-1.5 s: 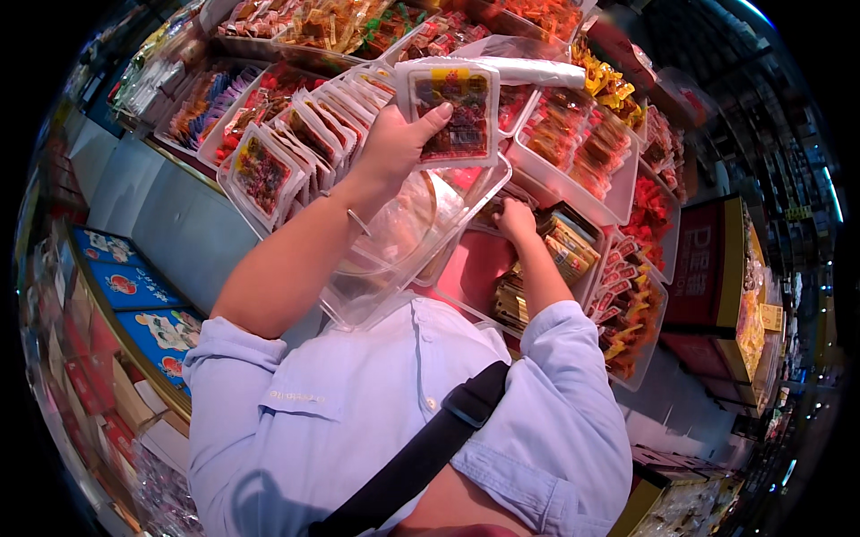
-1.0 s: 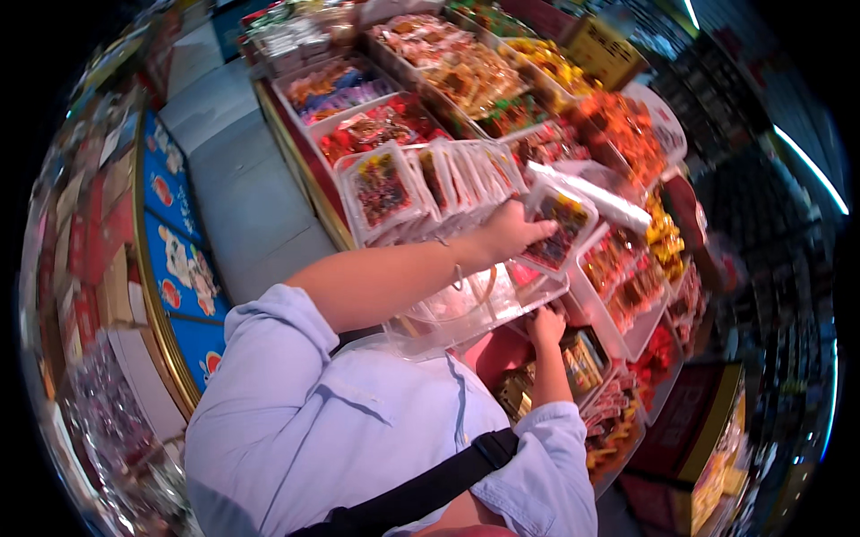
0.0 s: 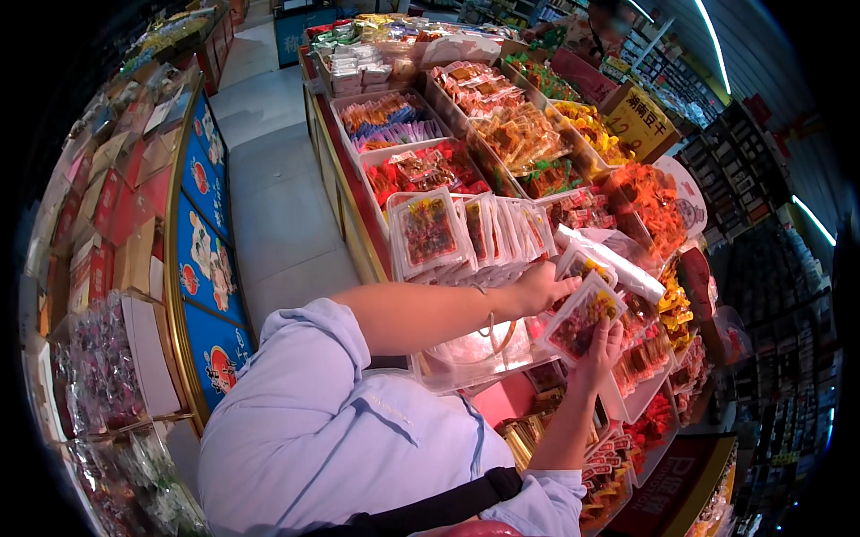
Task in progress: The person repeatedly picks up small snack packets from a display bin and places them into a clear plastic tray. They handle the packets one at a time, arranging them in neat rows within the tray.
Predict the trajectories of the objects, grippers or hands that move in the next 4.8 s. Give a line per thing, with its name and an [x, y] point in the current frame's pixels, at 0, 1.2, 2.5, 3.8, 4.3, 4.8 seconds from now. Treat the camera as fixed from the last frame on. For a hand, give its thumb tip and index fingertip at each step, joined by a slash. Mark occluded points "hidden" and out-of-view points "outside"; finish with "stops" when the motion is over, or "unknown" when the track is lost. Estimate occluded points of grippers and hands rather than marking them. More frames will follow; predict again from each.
stack of white-edged snack packets: [578, 273] [584, 298] [576, 300] [578, 296] [577, 289] [572, 303]
white-edged red and yellow snack packet: hidden hidden hidden hidden [597, 334] [574, 306]
right hand: [603, 319]/[600, 314] [574, 354]/[575, 358] [556, 366]/[570, 361] [555, 364]/[563, 365] [622, 334]/[625, 316] [603, 306]/[605, 290]

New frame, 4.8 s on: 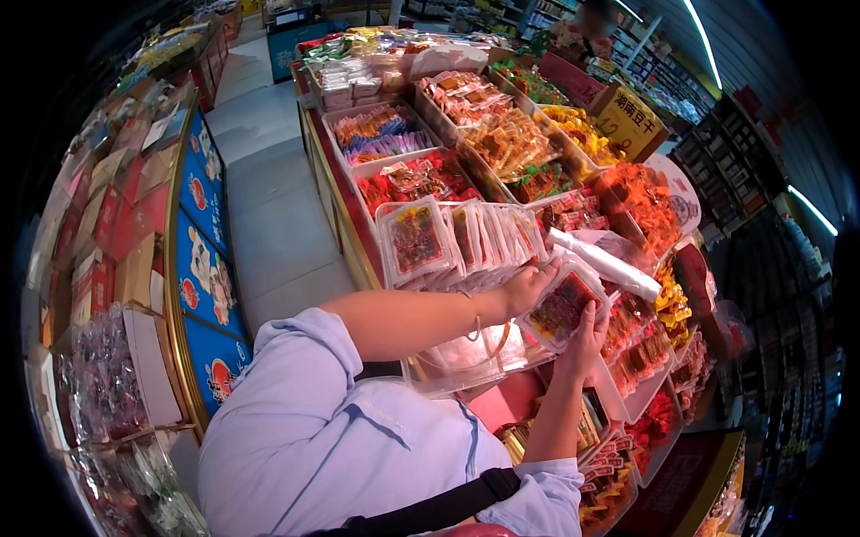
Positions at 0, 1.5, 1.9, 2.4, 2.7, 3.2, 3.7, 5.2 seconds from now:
stack of white-edged snack packets: [562, 303] [564, 273] [553, 277] [552, 275] [561, 270] [551, 273] [565, 271] [530, 216]
white-edged red and yellow snack packet: [563, 306] [574, 278] [562, 281] [552, 277] hidden hidden hidden hidden
left hand: [559, 267]/[562, 282] [548, 245]/[568, 259] [547, 267]/[559, 260] [547, 256]/[549, 252] [540, 243]/[561, 264] [534, 226]/[556, 244] [543, 231]/[539, 217] [449, 241]/[447, 234]
right hand: [593, 304]/[594, 288] [589, 280]/[585, 272] [575, 284]/[580, 295] [583, 294]/[581, 290] [532, 294]/[531, 280] [558, 277]/[565, 259] [573, 277]/[586, 250] [541, 212]/[545, 200]

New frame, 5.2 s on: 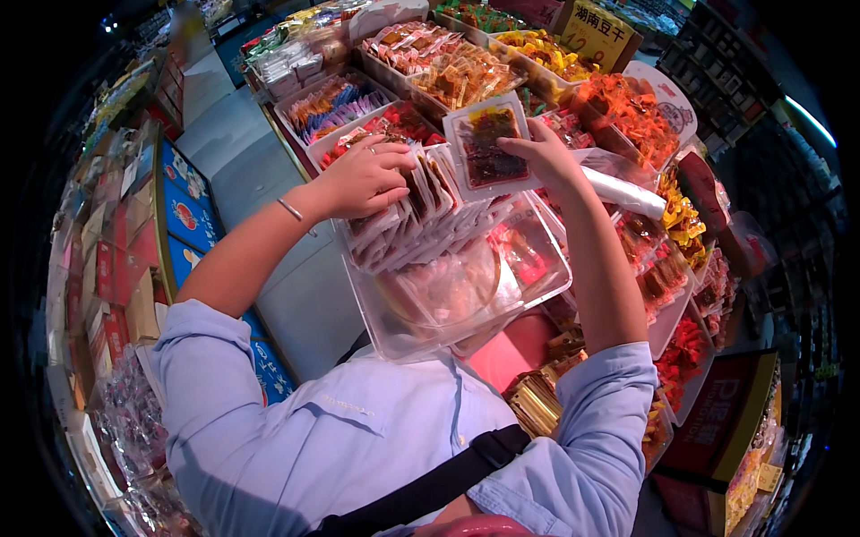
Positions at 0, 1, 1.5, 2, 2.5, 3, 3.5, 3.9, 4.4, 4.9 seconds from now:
stack of white-edged snack packets: [490, 146] [429, 150] [432, 142] [408, 158] [408, 153] [411, 153] [408, 156] [401, 154] [387, 157] [385, 170]
left hand: [403, 193]/[402, 186] [391, 196]/[393, 191] [389, 195]/[387, 191] [383, 195]/[381, 195] [394, 191]/[389, 158] [403, 192]/[394, 148] [390, 173]/[379, 140] [379, 168]/[377, 161] [355, 166]/[357, 162] [342, 166]/[350, 163]
right hand: [500, 139]/[506, 125] [441, 144]/[458, 128] [436, 138]/[448, 126] [432, 153]/[442, 139] [418, 159]/[434, 139] [416, 152]/[438, 132] [421, 159]/[439, 134] [419, 143]/[431, 133] [406, 150]/[407, 122] [404, 161]/[405, 145]

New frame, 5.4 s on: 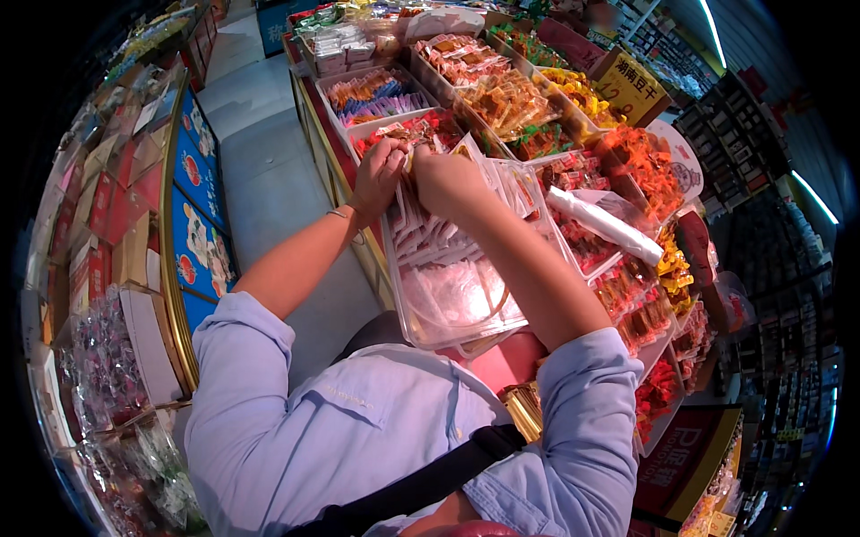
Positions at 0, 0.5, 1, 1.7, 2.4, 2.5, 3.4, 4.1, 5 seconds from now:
stack of white-edged snack packets: [427, 168] [446, 157] [467, 162] [538, 137] [544, 172] [529, 175] [505, 182] [524, 195] hidden
left hand: [399, 152]/[402, 147] [435, 159]/[429, 134] [466, 169]/[466, 134] [479, 148]/[479, 123] [485, 196]/[498, 197] [483, 196]/[495, 196] [489, 173]/[486, 165] [521, 186]/[504, 182] [434, 197]/[433, 198]
right hand: [428, 175]/[432, 165] [446, 178]/[450, 178] [480, 167]/[487, 169] [555, 151]/[556, 138] [556, 183]/[565, 168] [545, 186]/[550, 171] [513, 187]/[520, 168] [523, 209]/[533, 202] [476, 192]/[479, 189]

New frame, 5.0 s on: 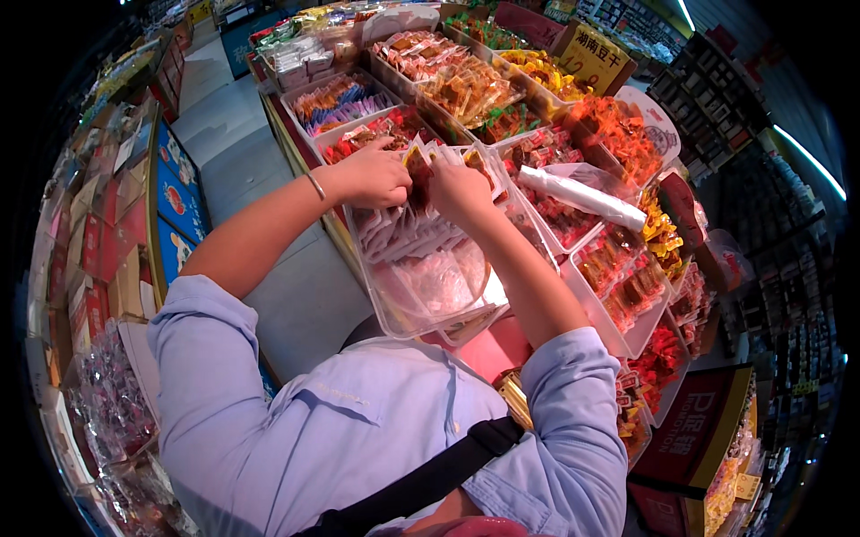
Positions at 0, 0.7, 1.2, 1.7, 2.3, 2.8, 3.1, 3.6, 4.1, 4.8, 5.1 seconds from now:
small bunch of white-edged snack packets: hidden hidden hidden [532, 305] [601, 281] [523, 211] [541, 225] [541, 221] [551, 233] [526, 225] [525, 226]
left hand: [396, 191]/[397, 192] [427, 173]/[427, 161] [530, 263]/[536, 248] [519, 257]/[523, 256] [520, 277]/[524, 267] [522, 215]/[508, 201] [523, 221]/[520, 207] [520, 209]/[520, 200] [523, 208]/[526, 196] [518, 202]/[522, 200] [518, 205]/[519, 200]
right hand: [438, 180]/[442, 177] [428, 199]/[439, 190] [570, 281]/[572, 280] [539, 316]/[548, 308] [604, 284]/[608, 278] [560, 223]/[546, 209] [559, 234]/[560, 216] [553, 239]/[552, 221] [584, 249]/[586, 232] [541, 241]/[549, 244] [532, 242]/[554, 229]

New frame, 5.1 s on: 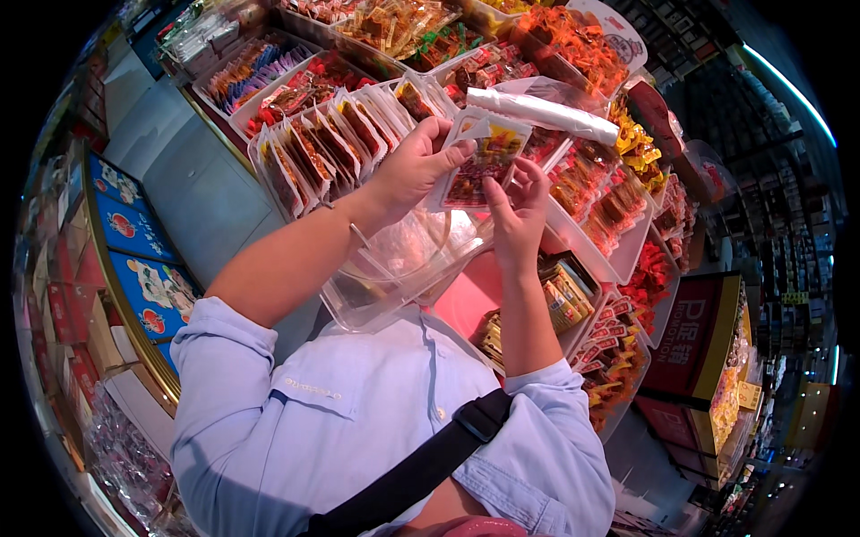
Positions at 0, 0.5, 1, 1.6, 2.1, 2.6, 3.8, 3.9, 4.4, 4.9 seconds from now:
small bunch of white-edged snack packets: [481, 162] [477, 163] [486, 175] [473, 183] [513, 118] [415, 85] [391, 81] [387, 63] [324, 105] [327, 109]
left hand: [467, 140]/[468, 133] [473, 151]/[479, 124] [455, 127]/[482, 127] [468, 144]/[483, 132] [438, 109]/[453, 95] [383, 137]/[384, 127] [311, 128]/[319, 106] [293, 150]/[302, 134] stops
right hand: [493, 180]/[517, 160] [480, 182]/[512, 156] [523, 185]/[526, 183] [498, 183]/[502, 178] [524, 129]/[522, 123] [433, 93]/[447, 83] [412, 82]/[426, 74] [397, 68]/[418, 62] [347, 111]/[365, 89] [352, 114]/[368, 98]

